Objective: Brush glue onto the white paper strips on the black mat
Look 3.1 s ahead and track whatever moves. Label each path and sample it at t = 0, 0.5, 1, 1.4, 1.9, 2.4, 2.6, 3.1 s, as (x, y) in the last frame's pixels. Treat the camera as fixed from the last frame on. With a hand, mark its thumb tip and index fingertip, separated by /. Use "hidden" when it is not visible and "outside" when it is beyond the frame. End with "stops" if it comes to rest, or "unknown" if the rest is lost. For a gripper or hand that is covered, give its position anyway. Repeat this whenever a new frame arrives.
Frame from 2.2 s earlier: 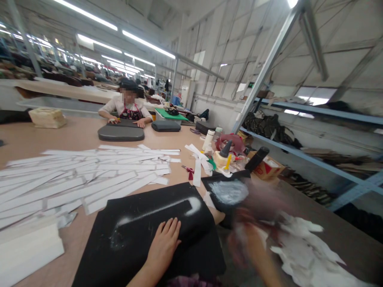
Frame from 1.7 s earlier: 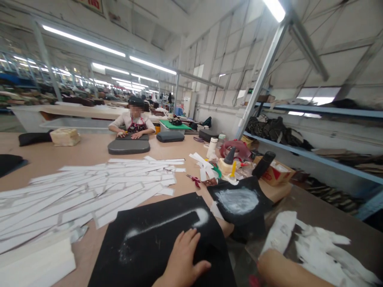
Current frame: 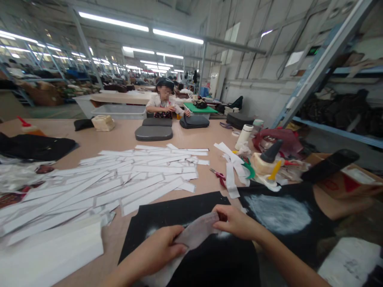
stack of grey-backed fabric strips: (193, 235) (187, 227) (186, 226) (187, 227) (187, 226) (187, 226) (187, 227) (187, 230)
left hand: (183, 248)/(187, 242) (187, 217)/(190, 209) (186, 215)/(189, 208) (187, 216)/(190, 209) (188, 216)/(190, 208) (187, 217)/(190, 209) stops
right hand: (216, 226)/(215, 223) (195, 211)/(186, 204) (197, 207)/(191, 205) (198, 208)/(191, 204) (198, 207)/(191, 205) (199, 207)/(192, 209) (198, 207)/(191, 209) (196, 213)/(189, 215)

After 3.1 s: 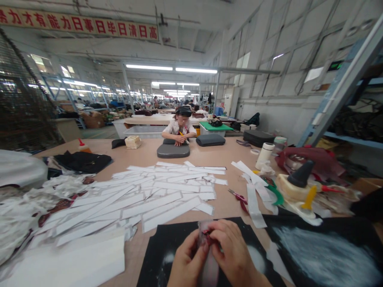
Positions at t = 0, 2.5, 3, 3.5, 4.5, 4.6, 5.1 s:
stack of grey-backed fabric strips: (209, 257) (160, 234) (169, 215) (203, 223) (203, 265) stops
left hand: (209, 245)/(210, 230) (82, 187)/(84, 184) (180, 190)/(177, 190) (197, 186)/(194, 183) (168, 266)/(165, 256) (168, 264)/(165, 254) (163, 264)/(164, 251)
right hand: (218, 238)/(211, 240) (171, 209)/(170, 205) (187, 187)/(187, 179) (211, 255)/(202, 238) (245, 255)/(239, 248) (244, 254)/(239, 246) (246, 251)/(241, 244)

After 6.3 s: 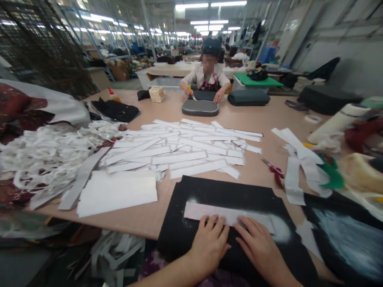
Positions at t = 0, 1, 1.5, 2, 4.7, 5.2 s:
right hand: (244, 236)/(237, 227) outside outside outside outside outside

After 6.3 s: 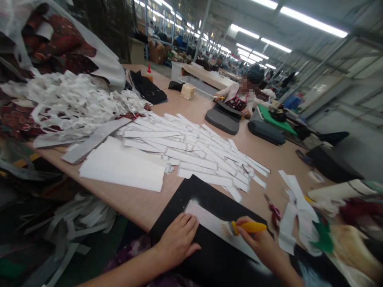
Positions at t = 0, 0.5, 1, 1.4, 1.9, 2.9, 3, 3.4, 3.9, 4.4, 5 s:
yellow-handled glue brush: (247, 228) (221, 213) (214, 211) (288, 261) (231, 225) (162, 188) (161, 188) (161, 190) (247, 190) (265, 259) (271, 248)
white paper strip: hidden hidden hidden hidden hidden (135, 179) (110, 171) hidden (227, 197) (236, 236) (225, 232)
left hand: (200, 246)/(201, 223) (198, 243)/(199, 223) (198, 245)/(199, 224) (199, 242)/(201, 224) (162, 191)/(159, 188) (120, 172)/(121, 174) (57, 157)/(56, 160) (9, 146)/(3, 138) (221, 197)/(224, 197) (214, 189)/(208, 189) (189, 208)/(188, 210)
right hand: (238, 226)/(236, 226) (218, 212)/(215, 208) (213, 212)/(211, 211) (294, 261)/(287, 259) (229, 229)/(230, 217) (163, 193)/(156, 189) (164, 194)/(156, 190) (161, 194)/(155, 189) (226, 201)/(232, 188) (253, 259)/(253, 247) (258, 247)/(260, 239)

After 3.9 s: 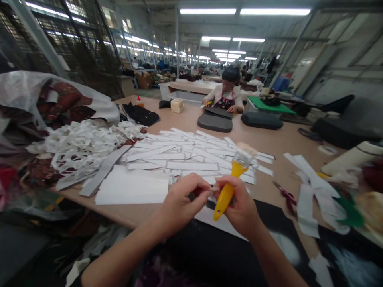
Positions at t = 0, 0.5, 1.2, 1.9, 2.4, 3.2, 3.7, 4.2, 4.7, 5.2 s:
yellow-handled glue brush: (232, 180) (278, 245) (290, 235) (288, 233) (287, 234) (253, 227) (327, 266) (206, 207) (249, 219) (296, 232)
white paper strip: (213, 190) (240, 226) (238, 228) (235, 227) (233, 226) (237, 226) stops
left hand: (207, 191)/(210, 191) (208, 187)/(204, 189) (198, 212)/(198, 214) (198, 213)/(197, 215) (199, 212)/(196, 214) (207, 229)/(214, 224) (207, 229)/(214, 223) (223, 246)/(227, 233) (224, 248)/(226, 234) (221, 237)/(227, 232)
right hand: (217, 194)/(219, 182) (266, 248)/(265, 236) (276, 237)/(277, 229) (276, 239)/(276, 229) (282, 243)/(276, 226) (259, 224)/(252, 223) (312, 255)/(306, 255) (208, 207)/(208, 210) unknown

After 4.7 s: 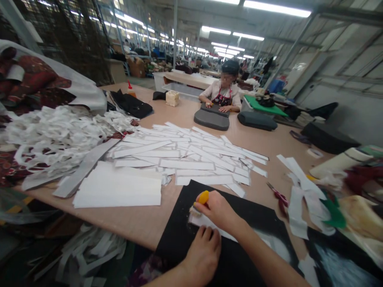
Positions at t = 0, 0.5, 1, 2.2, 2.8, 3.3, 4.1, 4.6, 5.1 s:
yellow-handled glue brush: (248, 225) (292, 238) (303, 272) (278, 256) (257, 247) (216, 211) (199, 213) (161, 202) (168, 198)
red patterned strip with grey backing: (230, 231) (230, 231) (230, 231) (197, 166) hidden hidden hidden hidden hidden
left hand: (219, 254)/(221, 239) (217, 242)/(223, 236) (247, 247)/(251, 249) (190, 152)/(190, 153) (214, 196)/(216, 194) (196, 236)/(203, 229) (157, 203)/(157, 205) unknown

